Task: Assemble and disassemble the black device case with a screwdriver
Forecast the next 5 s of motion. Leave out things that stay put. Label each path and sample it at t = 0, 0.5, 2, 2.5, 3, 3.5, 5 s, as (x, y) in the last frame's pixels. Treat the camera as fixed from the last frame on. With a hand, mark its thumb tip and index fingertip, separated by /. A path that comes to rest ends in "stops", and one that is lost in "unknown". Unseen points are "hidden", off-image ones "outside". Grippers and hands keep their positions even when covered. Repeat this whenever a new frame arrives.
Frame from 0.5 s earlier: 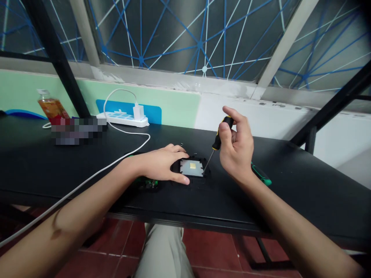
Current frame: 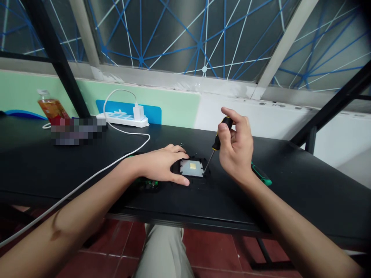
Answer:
right hand: (222, 127)/(221, 109) (221, 126)/(220, 110) (218, 126)/(219, 117) (218, 126)/(219, 119) (230, 123)/(222, 117) (217, 126)/(217, 118) (226, 125)/(220, 113)

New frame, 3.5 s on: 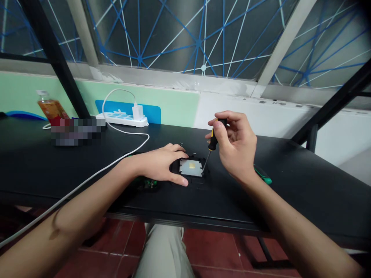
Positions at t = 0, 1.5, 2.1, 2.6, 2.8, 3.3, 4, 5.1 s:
right hand: (216, 124)/(216, 117) (225, 124)/(218, 111) (217, 125)/(216, 113) (213, 126)/(219, 117) (213, 124)/(219, 117) (213, 126)/(218, 118) (207, 130)/(217, 118) (217, 126)/(219, 115)

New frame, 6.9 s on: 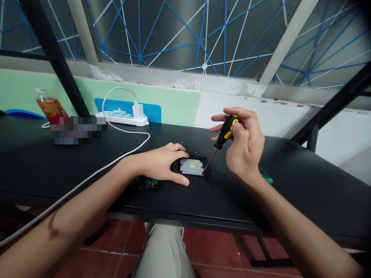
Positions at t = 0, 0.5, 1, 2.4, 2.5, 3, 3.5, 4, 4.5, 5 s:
black and yellow screwdriver: (221, 139) (221, 139) (220, 138) (217, 138) (217, 138) (225, 134) (215, 129) (216, 129) (219, 129) (215, 134)
left hand: (188, 185)/(190, 158) (189, 184)/(189, 158) (189, 185)/(190, 158) (189, 185)/(190, 158) (189, 184)/(190, 158) (189, 185)/(191, 158) (194, 175)/(195, 152) (192, 175)/(193, 150) (191, 179)/(192, 151) (191, 180)/(182, 154)
right hand: (237, 122)/(225, 110) (237, 121)/(224, 110) (230, 123)/(225, 109) (223, 124)/(221, 109) (223, 125)/(222, 109) (236, 120)/(238, 103) (218, 125)/(227, 114) (219, 125)/(228, 114) (222, 124)/(232, 111) (217, 127)/(228, 114)

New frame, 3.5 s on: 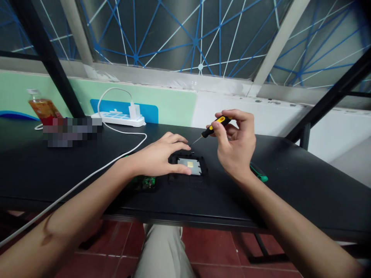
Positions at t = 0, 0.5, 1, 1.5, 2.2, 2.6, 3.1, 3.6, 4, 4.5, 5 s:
black and yellow screwdriver: (211, 129) (212, 129) (215, 129) (211, 133) (203, 140) (204, 139) (203, 140) (202, 140) (202, 140) (199, 138) (186, 135)
left hand: (191, 175)/(192, 152) (189, 175)/(190, 150) (188, 179)/(189, 151) (188, 179)/(179, 154) (188, 192)/(184, 158) (188, 194)/(184, 159) stops
right hand: (214, 125)/(222, 114) (215, 125)/(223, 114) (218, 124)/(227, 111) (213, 127)/(223, 114) (206, 131)/(214, 117) (205, 131)/(213, 117) (205, 131)/(213, 117) (204, 132)/(212, 118) (204, 133)/(211, 118) (209, 128)/(203, 115) (182, 127)/(184, 114)

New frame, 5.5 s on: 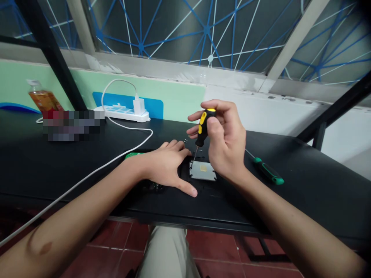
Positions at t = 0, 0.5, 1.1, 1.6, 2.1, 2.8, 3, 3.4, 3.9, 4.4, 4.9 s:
black and yellow screwdriver: (202, 134) (203, 134) (202, 136) (205, 138) (206, 137) (207, 136) (206, 135) (207, 136) (208, 135) stops
left hand: (199, 195)/(195, 157) (198, 196)/(194, 158) (197, 195)/(198, 155) (197, 195)/(196, 156) (197, 195)/(194, 157) (196, 195)/(196, 157) (197, 195)/(195, 157) (196, 195)/(195, 165) stops
right hand: (210, 118)/(202, 106) (205, 122)/(205, 106) (203, 125)/(202, 107) (193, 131)/(202, 115) (210, 125)/(206, 108) (202, 127)/(205, 109) (215, 123)/(208, 104) (197, 128)/(205, 113) (204, 127)/(208, 110) (218, 123)/(210, 108) (224, 120)/(214, 107)

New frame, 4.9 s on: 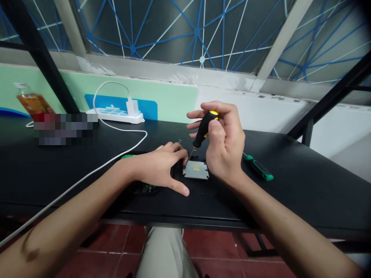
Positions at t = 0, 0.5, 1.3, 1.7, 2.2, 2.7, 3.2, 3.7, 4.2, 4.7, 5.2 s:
black and yellow screwdriver: (201, 134) (197, 135) (200, 136) (199, 137) (199, 135) (200, 135) (200, 134) (199, 135) (199, 135) (208, 130) (217, 122)
left hand: (190, 194)/(187, 165) (190, 194)/(188, 165) (191, 194)/(187, 166) (190, 194)/(187, 165) (190, 194)/(187, 166) (191, 195)/(187, 166) (191, 195)/(186, 167) (191, 194)/(187, 166) (191, 194)/(188, 165) (191, 196)/(185, 167) (192, 187)/(184, 165)
right hand: (212, 120)/(202, 107) (200, 123)/(196, 107) (212, 121)/(198, 110) (199, 123)/(195, 110) (203, 121)/(198, 107) (211, 121)/(199, 108) (210, 121)/(202, 107) (208, 122)/(200, 109) (201, 123)/(197, 108) (216, 117)/(218, 96) (221, 110)/(229, 98)

